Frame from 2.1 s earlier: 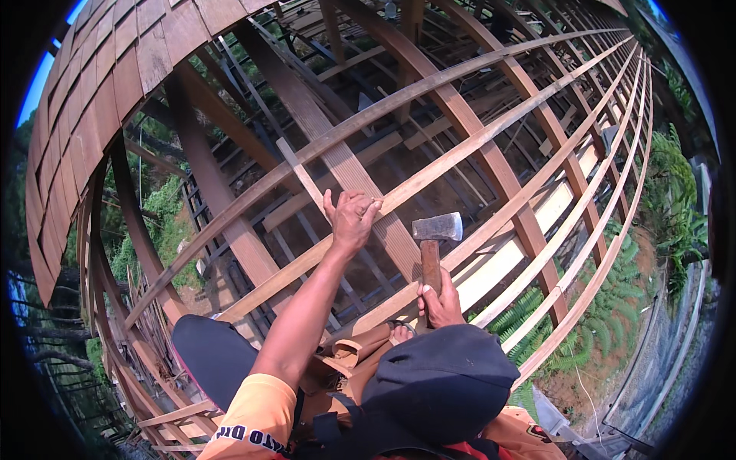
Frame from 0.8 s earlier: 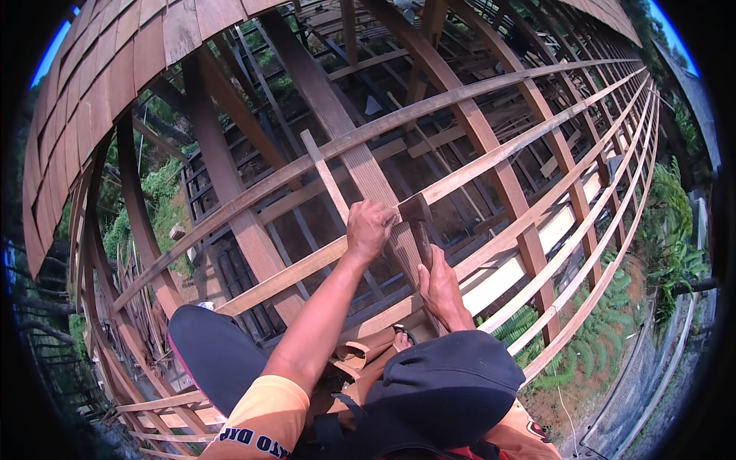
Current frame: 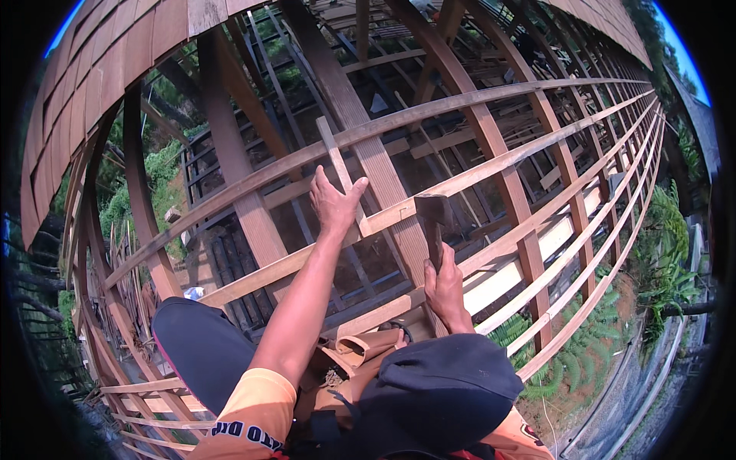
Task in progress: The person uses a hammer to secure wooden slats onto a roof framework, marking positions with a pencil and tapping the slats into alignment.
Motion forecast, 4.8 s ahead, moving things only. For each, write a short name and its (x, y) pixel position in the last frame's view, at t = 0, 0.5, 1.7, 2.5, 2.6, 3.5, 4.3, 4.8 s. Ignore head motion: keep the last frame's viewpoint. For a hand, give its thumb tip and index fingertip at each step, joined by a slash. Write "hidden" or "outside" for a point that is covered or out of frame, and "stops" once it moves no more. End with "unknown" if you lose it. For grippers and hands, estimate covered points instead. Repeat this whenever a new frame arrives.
hatchet with wooden handle: (432, 227) (421, 225) (429, 222) (460, 212) (431, 216) (441, 262) (464, 248) (551, 285)
short notched wooden spacer stick: (342, 172) (308, 216) (315, 218) (278, 214) (240, 246) (196, 318) stops
left hand: (359, 182)/(323, 169) (324, 235)/(311, 236) (332, 237)/(318, 235) (305, 228)/(304, 229) (259, 247)/(262, 251) (201, 298)/(226, 299) (202, 298)/(221, 299) (194, 301)/(215, 302)
right hand: (432, 262)/(440, 241) (419, 264)/(427, 247) (424, 261)/(434, 245) (441, 247)/(453, 231) (417, 252)/(429, 236) (420, 293)/(428, 293) (441, 275)/(453, 263) (488, 279)/(513, 237)

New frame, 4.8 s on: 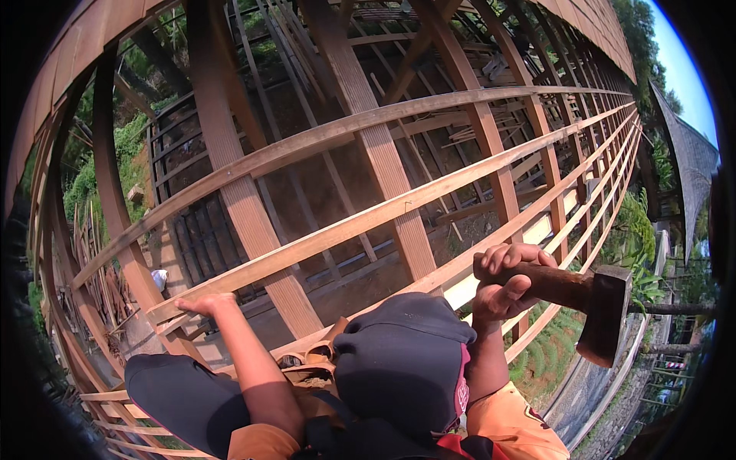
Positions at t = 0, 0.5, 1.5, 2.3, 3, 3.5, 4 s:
hatchet with wooden handle: (572, 293) (575, 304) (370, 285) (434, 225) (532, 199) (441, 223) (517, 194)
right hand: (520, 287)/(537, 247) (525, 296)/(545, 254) (404, 289)/(401, 266) (426, 260)/(428, 252) (515, 221)/(517, 204) (429, 250)/(437, 239) (491, 216)/(508, 196)

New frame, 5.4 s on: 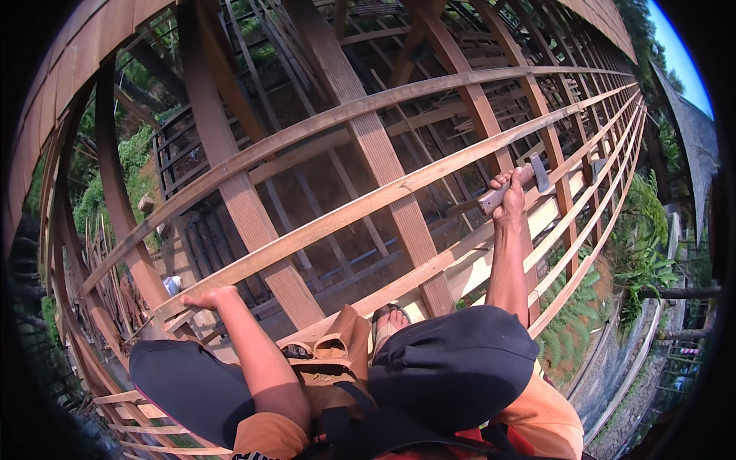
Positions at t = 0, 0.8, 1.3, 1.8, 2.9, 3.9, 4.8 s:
hatchet with wooden handle: (521, 182) (390, 243) (412, 224) (497, 281) (457, 294) (464, 253) (418, 198)
short notched wooden spacer stick: (181, 319) (181, 320) (405, 257) (469, 297) (449, 290) hidden (467, 285)
left hand: (177, 296)/(192, 292) (173, 320)/(195, 311) (380, 299)/(370, 274) (304, 408)/(300, 398) (337, 373)/(335, 365) (398, 170)/(397, 169) (401, 187)/(401, 180)
right hand: (521, 168)/(509, 173) (377, 273)/(379, 268) (386, 277)/(385, 246) (466, 295)/(469, 292) (431, 303)/(438, 298) (447, 273)/(450, 270) (418, 227)/(427, 205)

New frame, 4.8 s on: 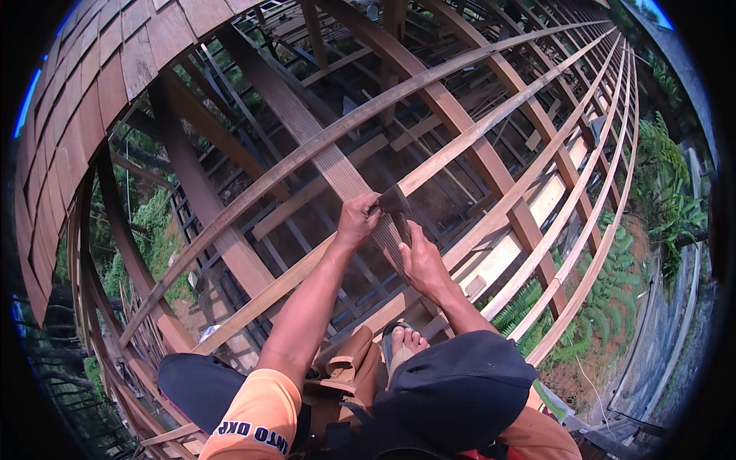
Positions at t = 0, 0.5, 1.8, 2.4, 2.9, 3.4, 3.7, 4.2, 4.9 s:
hatchet with wooden handle: (399, 215) (410, 214) (445, 194) (421, 247) (442, 245) (423, 216) (549, 278) (515, 222) (410, 228)
left hand: (384, 207)/(381, 200) (373, 212)/(370, 200) (300, 266)/(270, 255) (221, 334)/(249, 312) (215, 331)/(240, 313) (216, 330)/(241, 313) (212, 335)/(236, 319) (213, 333)/(238, 316) (214, 330)/(240, 314)
right hand: (404, 245)/(411, 220) (412, 243)/(416, 226) (420, 225)/(426, 209) (404, 273)/(411, 266) (426, 276)/(433, 260) (411, 243)/(425, 219) (472, 264)/(502, 220) (462, 233)/(472, 203) (407, 251)/(411, 242)

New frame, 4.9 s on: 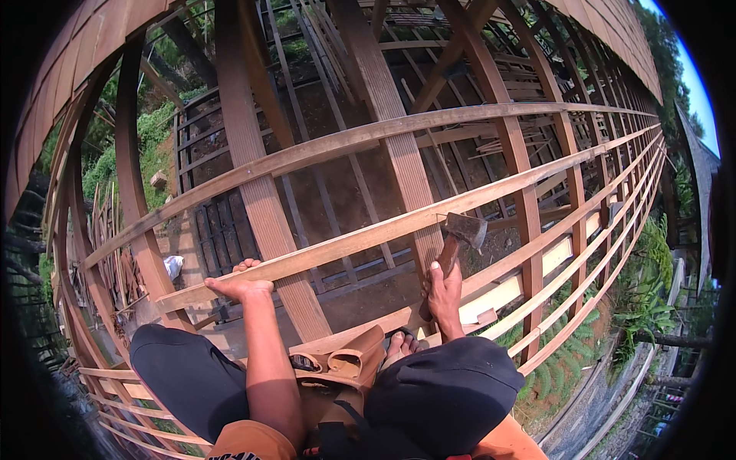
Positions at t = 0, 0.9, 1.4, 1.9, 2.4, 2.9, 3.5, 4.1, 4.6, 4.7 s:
hatchet with wooden handle: (454, 244) (596, 215) (480, 221) (541, 239) (606, 286) (601, 296) (621, 322) (571, 316) (640, 369) (501, 255)
right hand: (445, 265)/(449, 256) (584, 223)/(572, 209) (460, 251)/(466, 234) (494, 252)/(498, 246) (560, 267)/(578, 247) (572, 281)/(589, 260) (586, 282)/(605, 267) (516, 280)/(533, 272) (613, 301)/(628, 288) (487, 277)/(502, 268)

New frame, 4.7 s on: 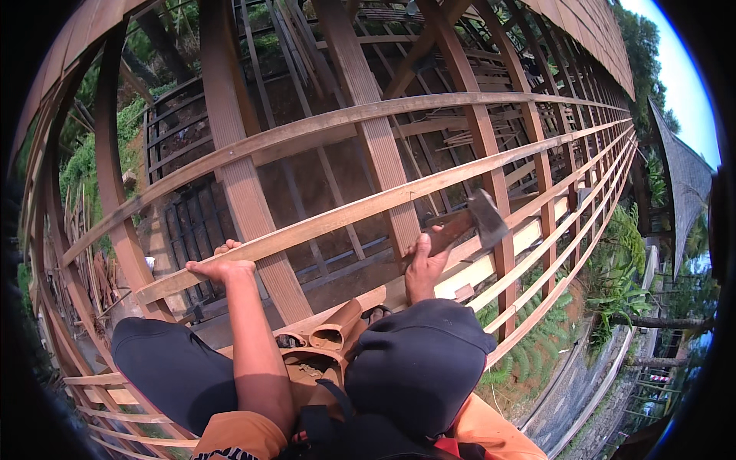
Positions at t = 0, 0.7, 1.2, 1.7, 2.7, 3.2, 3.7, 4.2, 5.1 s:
hatchet with wooden handle: (466, 224) (413, 202) (407, 216) (581, 286) (448, 276) (524, 244) (347, 152) (344, 135) (331, 175)
short notched wooden spacer stick: (460, 296) (460, 296) (460, 296) (460, 296) hidden hidden hidden (282, 229) (190, 214)
left hand: (181, 270)/(214, 258) (186, 266)/(219, 257) (184, 264)/(217, 251) (181, 266)/(214, 254) (187, 268)/(219, 256) (198, 256)/(226, 246) (217, 244)/(225, 260) (298, 236)/(268, 227) (192, 206)/(194, 206)
right hand: (454, 245)/(467, 237) (403, 238)/(405, 235) (420, 253)/(426, 252) (513, 245)/(512, 240) (320, 268)/(327, 258) (209, 255)/(236, 253) (362, 206)/(357, 183) (336, 203)/(332, 174) (343, 216)/(342, 198)

